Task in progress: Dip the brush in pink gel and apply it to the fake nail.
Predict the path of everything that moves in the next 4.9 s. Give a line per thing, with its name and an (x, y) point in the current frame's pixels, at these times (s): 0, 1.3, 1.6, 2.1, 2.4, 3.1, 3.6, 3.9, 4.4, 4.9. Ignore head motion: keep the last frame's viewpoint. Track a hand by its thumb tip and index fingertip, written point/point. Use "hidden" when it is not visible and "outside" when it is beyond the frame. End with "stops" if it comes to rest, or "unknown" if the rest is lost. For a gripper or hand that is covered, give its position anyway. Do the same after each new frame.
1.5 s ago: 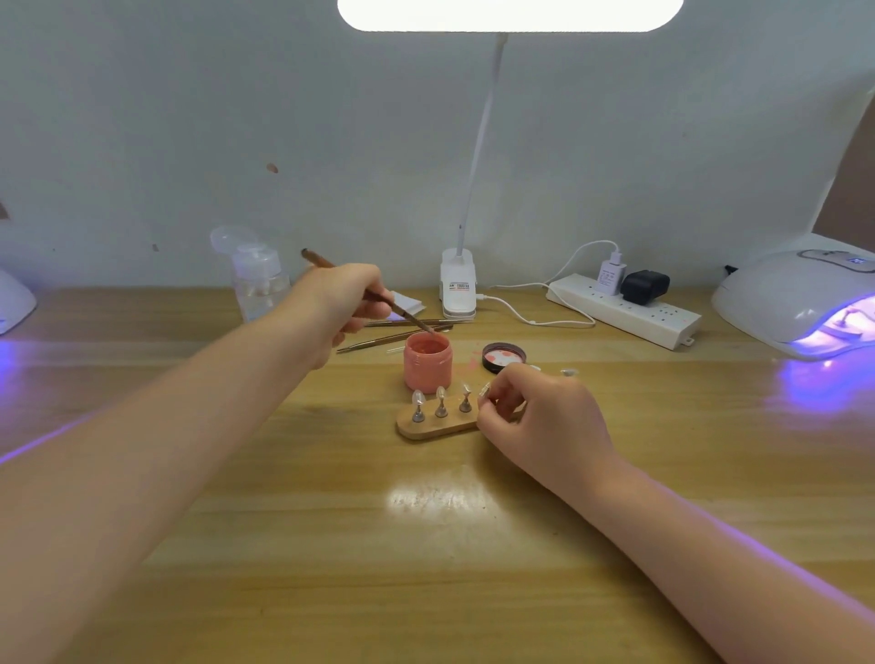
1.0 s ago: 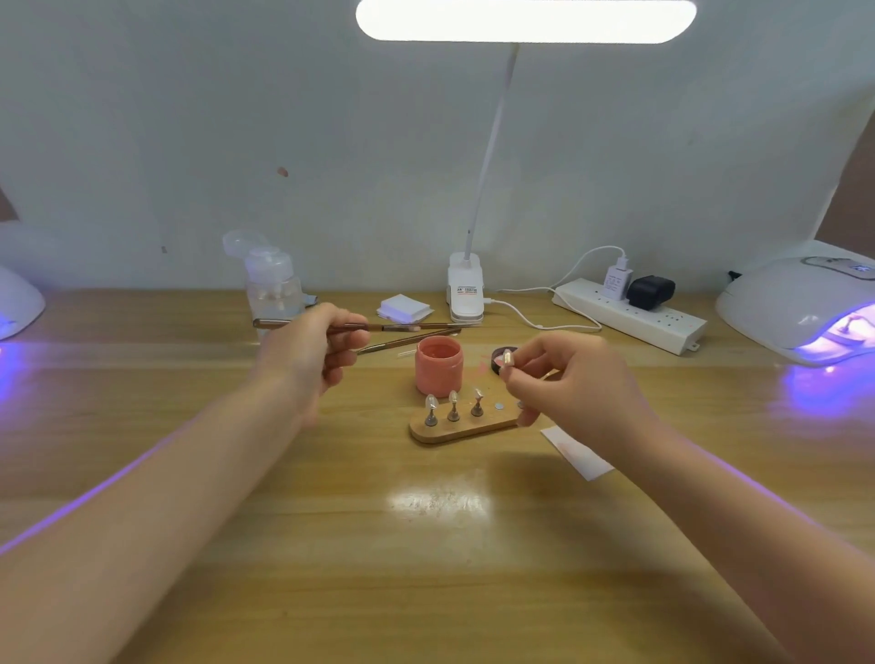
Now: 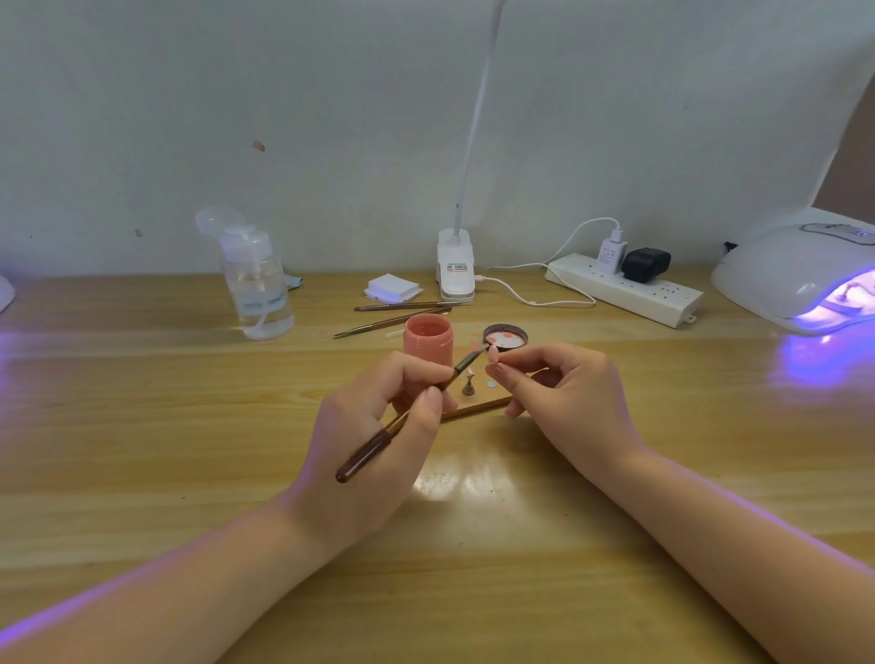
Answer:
brown nail brush: (410, 415) (361, 271) (406, 284) (354, 281) (319, 291) (402, 379) (410, 411) (420, 409) (407, 414) (405, 402)
left hand: (439, 389)/(453, 372) (378, 272)/(390, 284) (414, 290)/(409, 290) (362, 286)/(367, 289) (336, 293)/(338, 292) (428, 356)/(452, 339) (439, 386)/(458, 377) (449, 387)/(464, 374) (435, 384)/(457, 379) (434, 377)/(456, 378)

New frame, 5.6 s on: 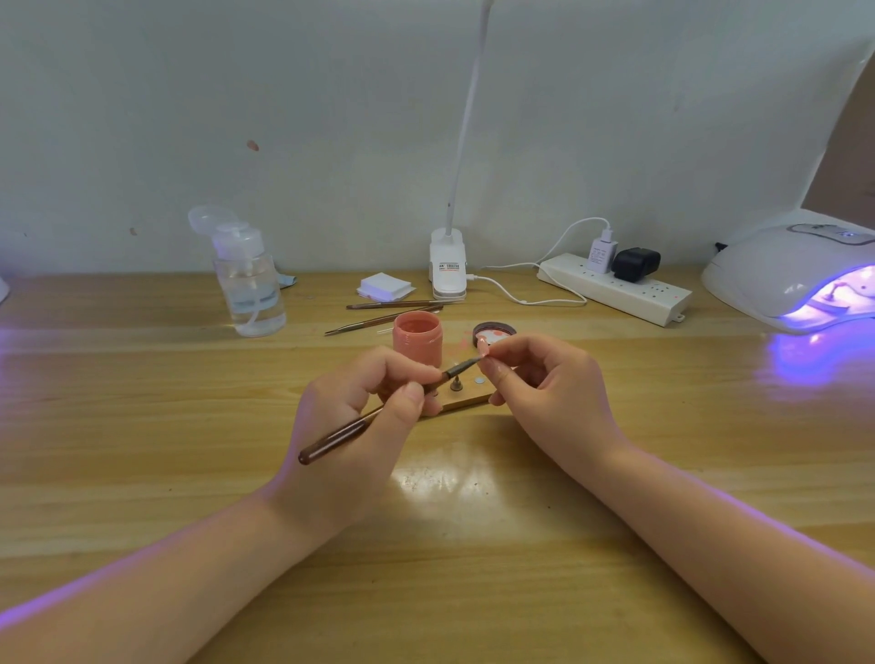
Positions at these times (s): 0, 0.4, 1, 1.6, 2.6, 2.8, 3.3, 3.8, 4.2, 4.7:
brown nail brush: (390, 408) (391, 406) (404, 402) (405, 392) (396, 398) (382, 406) (405, 399) (389, 395) (372, 372) (378, 375)
fake nail on a small metal stand: (483, 350) (484, 351) (484, 351) (481, 350) (482, 349) (484, 349) (485, 350) (488, 348) (491, 348) (472, 369)
left hand: (416, 381)/(440, 372) (417, 380)/(442, 371) (434, 379)/(449, 367) (430, 373)/(454, 357) (424, 373)/(447, 364) (409, 378)/(436, 373) (431, 378)/(456, 364) (415, 371)/(436, 361) (391, 348)/(413, 339) (398, 352)/(414, 340)
right hand: (481, 359)/(481, 357) (482, 361)/(482, 357) (479, 364)/(478, 356) (480, 365)/(479, 357) (480, 357)/(481, 356) (481, 356)/(481, 353) (480, 356)/(481, 354) (484, 357)/(485, 352) (486, 359)/(485, 351) (471, 371)/(473, 378)

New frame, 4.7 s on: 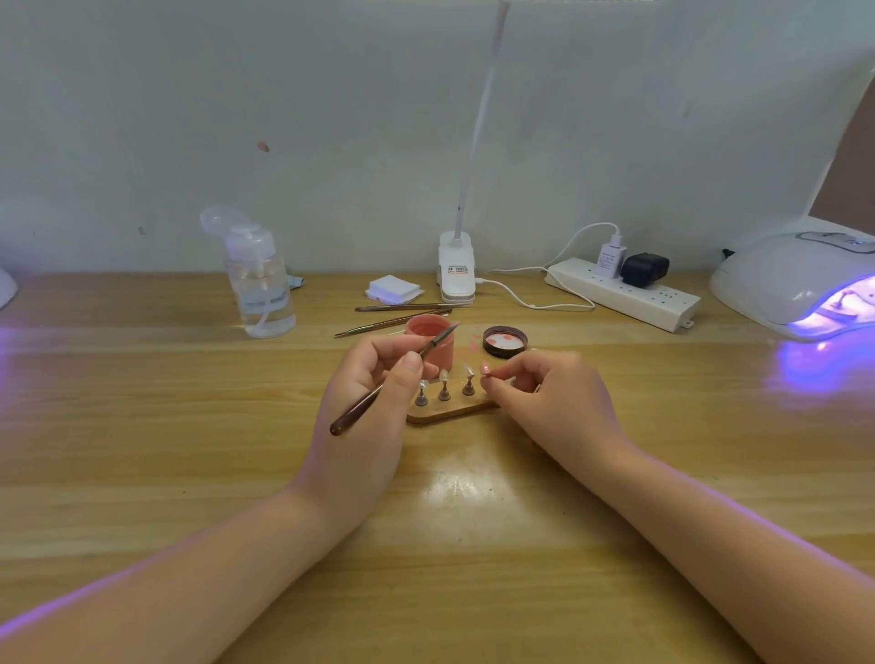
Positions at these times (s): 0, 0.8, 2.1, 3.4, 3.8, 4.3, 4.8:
brown nail brush: (394, 379) (400, 383) (407, 268) (355, 312) (423, 407) (427, 405) (419, 415)
fake nail on a small metal stand: (485, 374) (507, 367) stops
fake nail on a small metal stand: (469, 383) (485, 380) (496, 375) (499, 363) stops
left hand: (413, 356)/(430, 344) (416, 362)/(432, 350) (415, 269)/(425, 287) (373, 296)/(394, 294) (450, 391)/(470, 368) (451, 391)/(469, 371) (446, 394)/(468, 385)
right hand: (483, 375)/(485, 382) (480, 382)/(491, 392) (495, 389)/(496, 389) (494, 378)/(494, 376) stops

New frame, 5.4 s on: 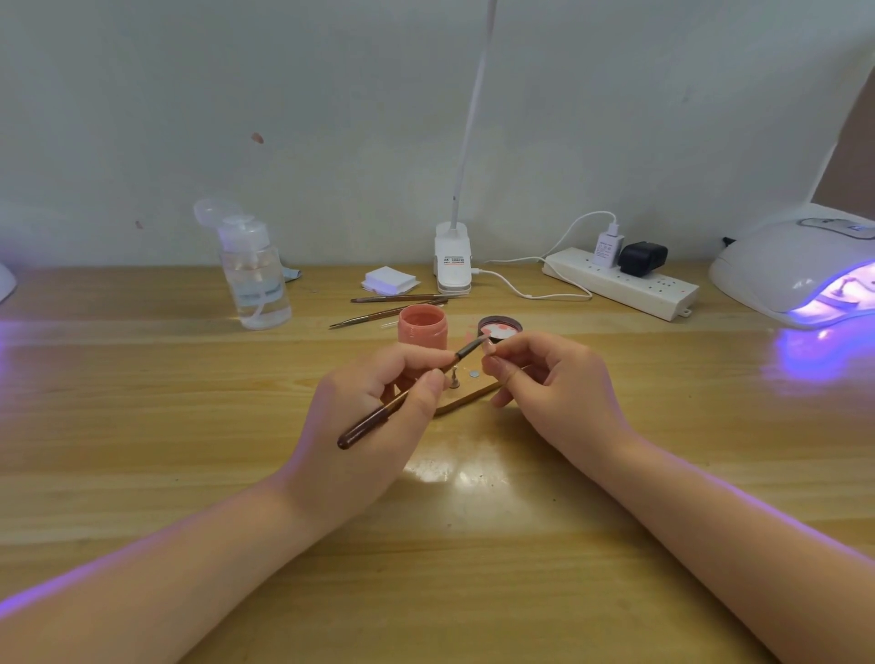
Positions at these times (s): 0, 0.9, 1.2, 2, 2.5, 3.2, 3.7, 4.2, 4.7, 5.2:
brown nail brush: (413, 390) (364, 314) (381, 260) (324, 282) (356, 290) (411, 380) (412, 370) (412, 376) (409, 353) (410, 357)
fake nail on a small metal stand: (488, 349) (492, 345) (491, 347) (493, 343) (494, 345) (495, 344) (496, 341) (498, 340) (505, 310) (504, 313)
left hand: (439, 374)/(457, 357) (382, 304)/(397, 300) (392, 257)/(401, 275) (331, 277)/(343, 284) (373, 275)/(387, 273) (434, 357)/(455, 358) (436, 345)/(451, 346) (438, 350)/(452, 355) (428, 326)/(449, 316) (434, 333)/(455, 328)
right hand: (487, 363)/(486, 360) (492, 358)/(489, 360) (493, 358)/(489, 361) (494, 359)/(492, 358) (493, 356)/(492, 354) (495, 355)/(497, 350) (494, 354)/(493, 348) (493, 352)/(495, 343) (505, 322)/(504, 313) (503, 331)/(501, 318)

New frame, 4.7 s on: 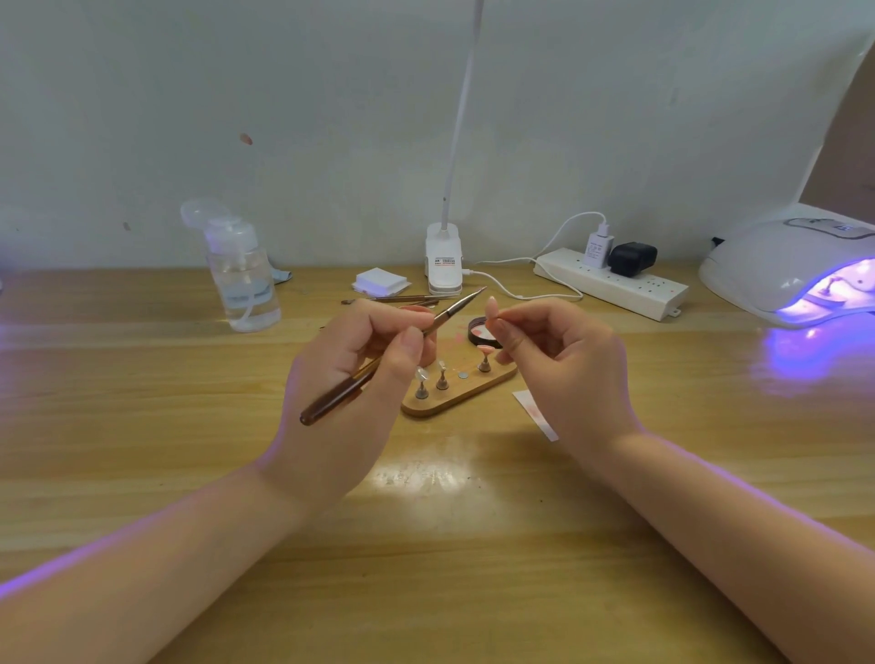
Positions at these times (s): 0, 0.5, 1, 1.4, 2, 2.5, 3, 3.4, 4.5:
fake nail on a small metal stand: (492, 311) (491, 314) (492, 316) (491, 318) (493, 318) (497, 318) (495, 321) (493, 326) (476, 366)
left hand: (412, 327)/(433, 318) (418, 335)/(440, 330) (403, 323)/(429, 331) (406, 336)/(433, 343) (413, 340)/(439, 344) (405, 329)/(434, 337) (415, 335)/(441, 349) (414, 323)/(434, 330) (399, 334)/(424, 332)
right hand: (493, 323)/(492, 314) (491, 332)/(489, 319) (490, 334)/(489, 319) (491, 337)/(488, 323) (491, 334)/(490, 323) (494, 332)/(494, 322) (490, 337)/(493, 327) (487, 341)/(491, 333) (466, 368)/(473, 369)

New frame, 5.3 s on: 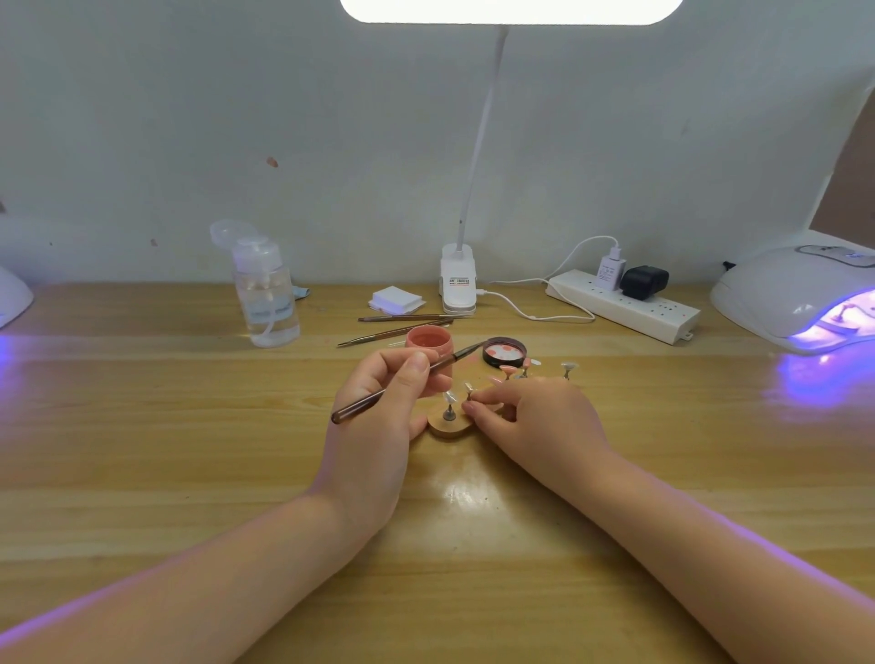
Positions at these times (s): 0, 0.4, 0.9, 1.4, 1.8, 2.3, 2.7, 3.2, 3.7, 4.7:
brown nail brush: (410, 379) (399, 376) (386, 360) (380, 345) (401, 288) (394, 284) (339, 309) (320, 318) (333, 315) (333, 323)
left hand: (424, 356)/(446, 361) (411, 350)/(437, 352) (393, 337)/(414, 338) (380, 324)/(400, 327) (411, 288)/(415, 305) (406, 288)/(406, 294) (343, 309)/(352, 310) (325, 311)/(334, 317) (344, 310)/(348, 312) (333, 308)/(353, 317)
right hand: (465, 395)/(464, 387) (471, 397)/(473, 400) (485, 402)/(488, 407) (493, 390)/(506, 412) (484, 386)/(487, 386) (489, 386)/(494, 392) (493, 379)/(495, 387) (497, 383)/(490, 382) stops

